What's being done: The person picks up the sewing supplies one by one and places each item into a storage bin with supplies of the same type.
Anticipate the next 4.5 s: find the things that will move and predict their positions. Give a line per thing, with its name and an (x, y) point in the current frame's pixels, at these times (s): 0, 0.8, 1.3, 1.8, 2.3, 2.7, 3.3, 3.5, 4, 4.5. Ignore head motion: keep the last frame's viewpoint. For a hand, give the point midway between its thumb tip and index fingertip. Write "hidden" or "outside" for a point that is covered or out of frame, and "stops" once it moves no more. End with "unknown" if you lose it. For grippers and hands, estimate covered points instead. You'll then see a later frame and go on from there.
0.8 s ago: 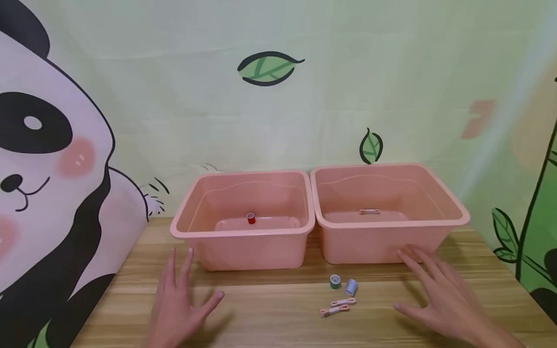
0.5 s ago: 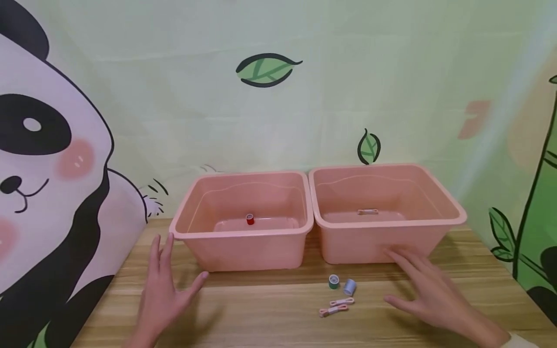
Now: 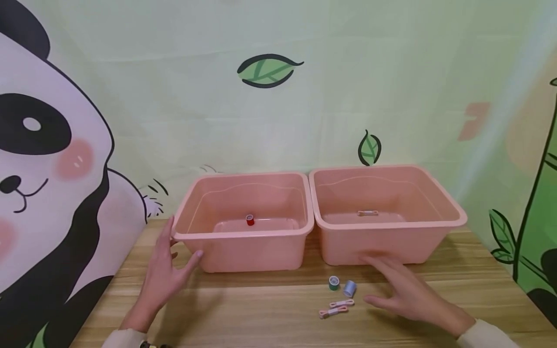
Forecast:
light blue thread spool: (350, 288) (350, 288) (350, 287) (350, 287) (353, 285) (355, 280) (352, 266) (349, 259) (341, 240) (332, 212)
left hand: (192, 229) (189, 217) stops
right hand: (352, 269) (340, 277) (339, 279) (339, 279) (341, 278) (344, 272) (340, 259) (337, 253) (331, 236) (327, 213)

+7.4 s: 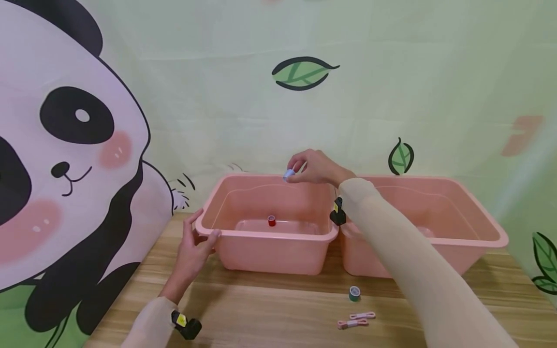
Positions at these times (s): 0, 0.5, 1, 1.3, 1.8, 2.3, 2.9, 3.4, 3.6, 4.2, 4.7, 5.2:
light blue thread spool: (289, 175) (288, 191) hidden hidden hidden hidden hidden hidden hidden hidden hidden hidden
right hand: (284, 177) (282, 175) (282, 173) (281, 173) (282, 175) (296, 183) (312, 196) (331, 214) (338, 222) (350, 244) (351, 263) (348, 278)

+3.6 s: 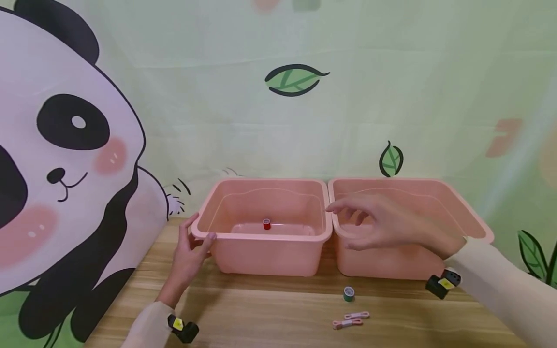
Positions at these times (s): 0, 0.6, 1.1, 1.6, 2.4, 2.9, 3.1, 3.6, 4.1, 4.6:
right hand: (331, 223) (342, 244) (344, 262) (342, 277) (340, 284) stops

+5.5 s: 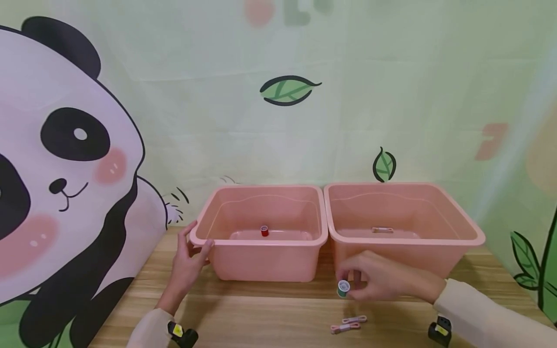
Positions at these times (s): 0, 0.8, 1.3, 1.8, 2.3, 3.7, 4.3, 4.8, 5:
green thread spool: (343, 288) (339, 269) (335, 252) (331, 236) (324, 218) (297, 190) (288, 185) stops
right hand: (335, 282) (330, 263) (327, 247) (323, 234) (317, 219) (293, 192) (283, 188) stops

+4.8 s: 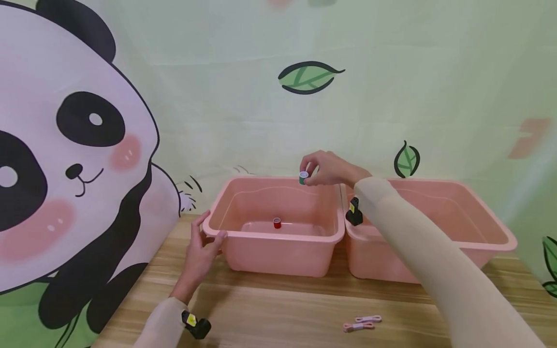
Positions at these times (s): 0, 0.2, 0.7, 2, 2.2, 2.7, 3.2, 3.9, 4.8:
green thread spool: (303, 178) (303, 178) (303, 178) (322, 227) stops
right hand: (297, 180) (297, 180) (297, 180) (294, 177) (297, 179) (308, 182) (314, 190) (327, 205) (348, 249)

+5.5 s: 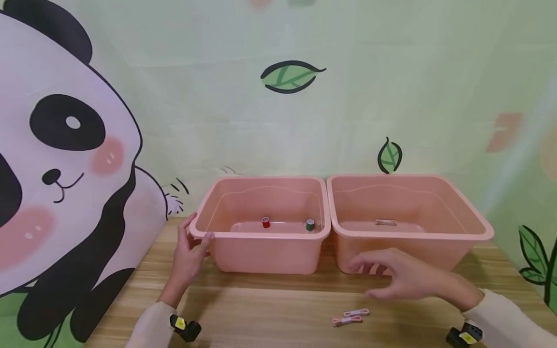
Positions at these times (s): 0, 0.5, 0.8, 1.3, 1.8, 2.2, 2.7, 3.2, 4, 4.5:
right hand: (346, 273) (347, 283) (347, 291) (349, 302) (349, 304) (351, 305) (351, 304) (351, 302) (352, 298) (355, 292)

